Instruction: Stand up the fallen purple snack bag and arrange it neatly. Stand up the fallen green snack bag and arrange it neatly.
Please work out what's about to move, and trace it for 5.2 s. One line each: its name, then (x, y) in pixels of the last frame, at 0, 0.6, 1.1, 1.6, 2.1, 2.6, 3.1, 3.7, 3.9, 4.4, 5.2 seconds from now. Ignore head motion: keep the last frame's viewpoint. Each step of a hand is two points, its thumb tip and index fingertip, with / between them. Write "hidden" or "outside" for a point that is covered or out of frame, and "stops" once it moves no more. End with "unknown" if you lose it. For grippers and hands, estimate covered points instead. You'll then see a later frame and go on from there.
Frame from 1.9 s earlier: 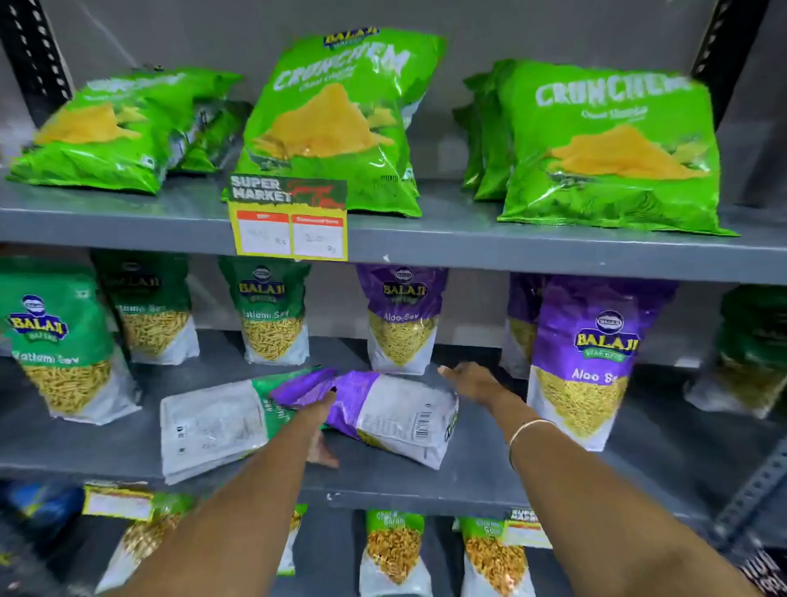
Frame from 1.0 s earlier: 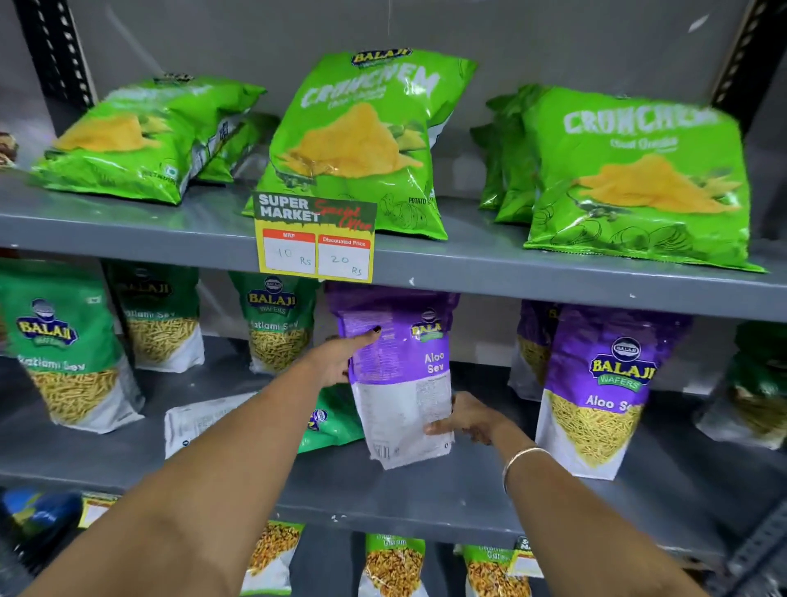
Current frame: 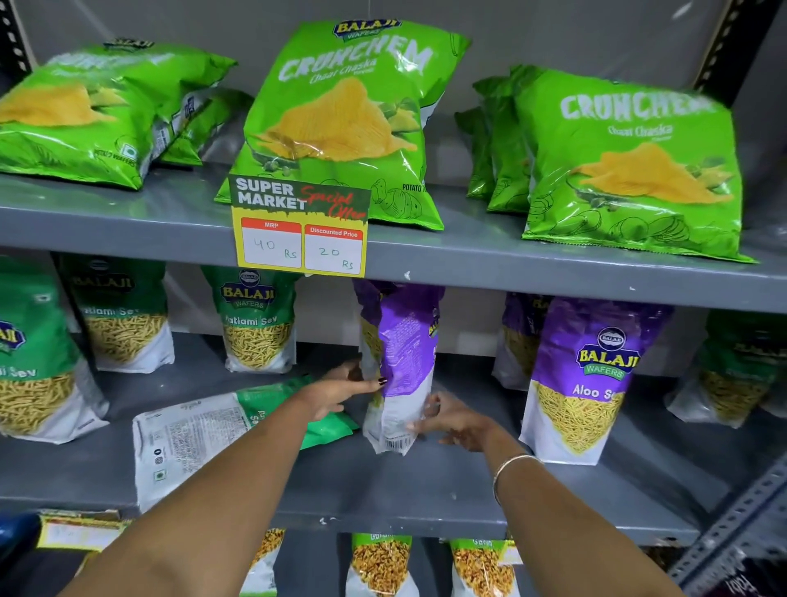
green Ratlami Sev snack bag: (231, 431) (231, 431) (231, 431) (210, 443) (103, 452) (103, 395) (160, 348) (170, 356) (180, 355) (213, 352) (221, 353)
left hand: (385, 387)/(375, 364) (394, 392)/(374, 372) (390, 394)/(357, 371) (261, 390)/(245, 393) (188, 432)/(177, 440) (169, 428)/(181, 401) (193, 407)/(187, 368) (184, 404)/(190, 390) (206, 410)/(212, 360) (205, 405)/(199, 374) (74, 425)/(44, 445)
right hand: (410, 433)/(413, 410) (424, 411)/(424, 392) (429, 408)/(425, 385) (413, 445)/(405, 462) (262, 428)/(254, 442) (227, 370)/(254, 373) (235, 362)/(253, 346) (225, 410)/(241, 389) (200, 426)/(236, 388) (237, 402)/(265, 372) (170, 449)/(185, 456)

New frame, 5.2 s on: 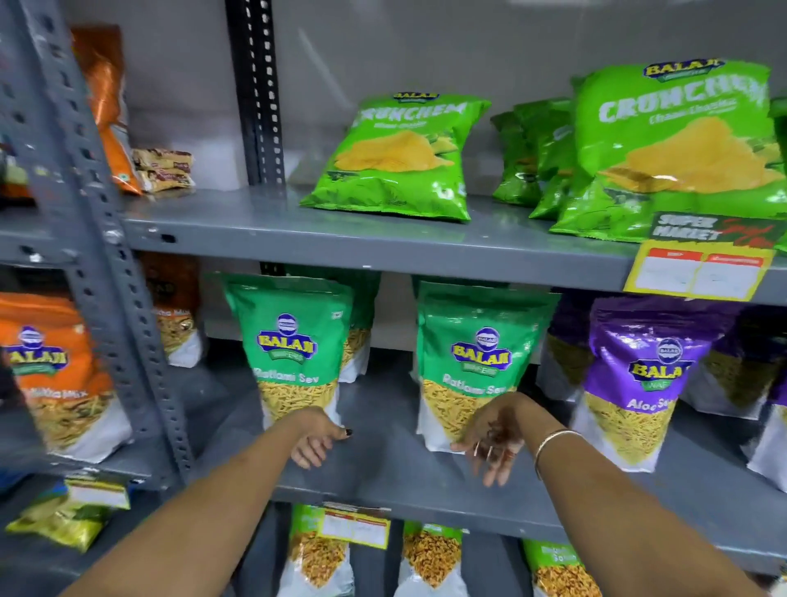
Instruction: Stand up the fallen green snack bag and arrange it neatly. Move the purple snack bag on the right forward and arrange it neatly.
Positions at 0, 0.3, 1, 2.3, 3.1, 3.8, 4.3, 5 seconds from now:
purple Aloo Sev snack bag: (642, 382) (642, 382) (642, 382) (642, 382) (642, 382) (642, 382) (645, 381) (626, 385)
green Ratlami Sev snack bag: (475, 367) (475, 367) (475, 367) (474, 370) (475, 383) (475, 404) stops
green Ratlami Sev snack bag: (291, 352) (297, 357) (288, 383) (272, 392) stops
left hand: (340, 428)/(325, 445) (273, 425)/(252, 389) (266, 455)/(259, 421) (368, 482)/(351, 487) (447, 461)/(425, 438) (446, 489)/(420, 457) (524, 510)/(493, 450) (622, 466)/(595, 440)
right hand: (444, 455)/(454, 462) (314, 414)/(345, 392) (288, 445)/(316, 418) (430, 450)/(483, 433) (477, 467)/(490, 417) (476, 491)/(497, 445) (588, 486)/(617, 463) (642, 472)/(634, 443)

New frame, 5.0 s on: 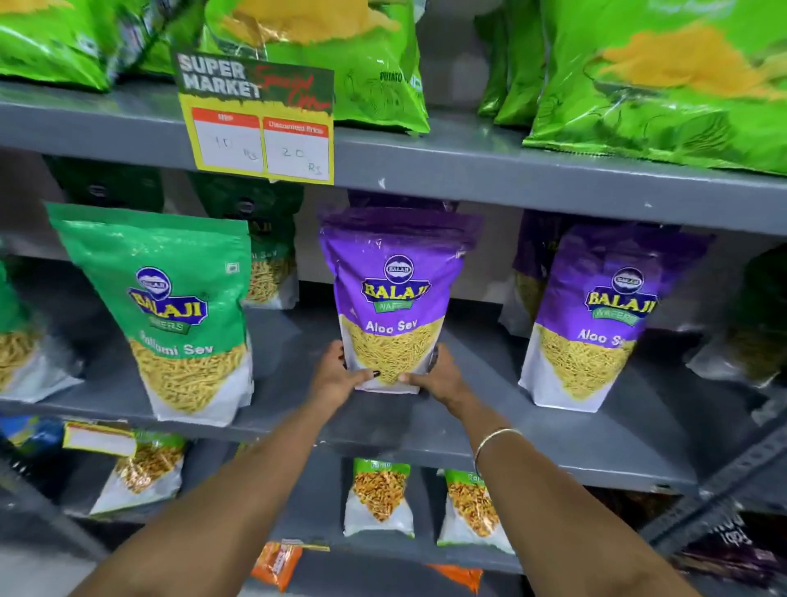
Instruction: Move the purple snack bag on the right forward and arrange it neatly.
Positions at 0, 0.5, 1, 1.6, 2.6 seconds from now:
purple Aloo Sev snack bag: (393, 303) (396, 333) (399, 338) (388, 342) (388, 342)
purple Aloo Sev snack bag: (600, 316) (600, 316) (600, 316) (584, 317) (613, 363)
left hand: (373, 380)/(355, 356) (372, 417)/(349, 390) (372, 419)/(328, 375) (554, 407)/(513, 357) (596, 436)/(563, 419)
right hand: (390, 386)/(419, 361) (395, 424)/(428, 389) (400, 429)/(438, 391) (595, 399)/(633, 376) (621, 448)/(626, 416)

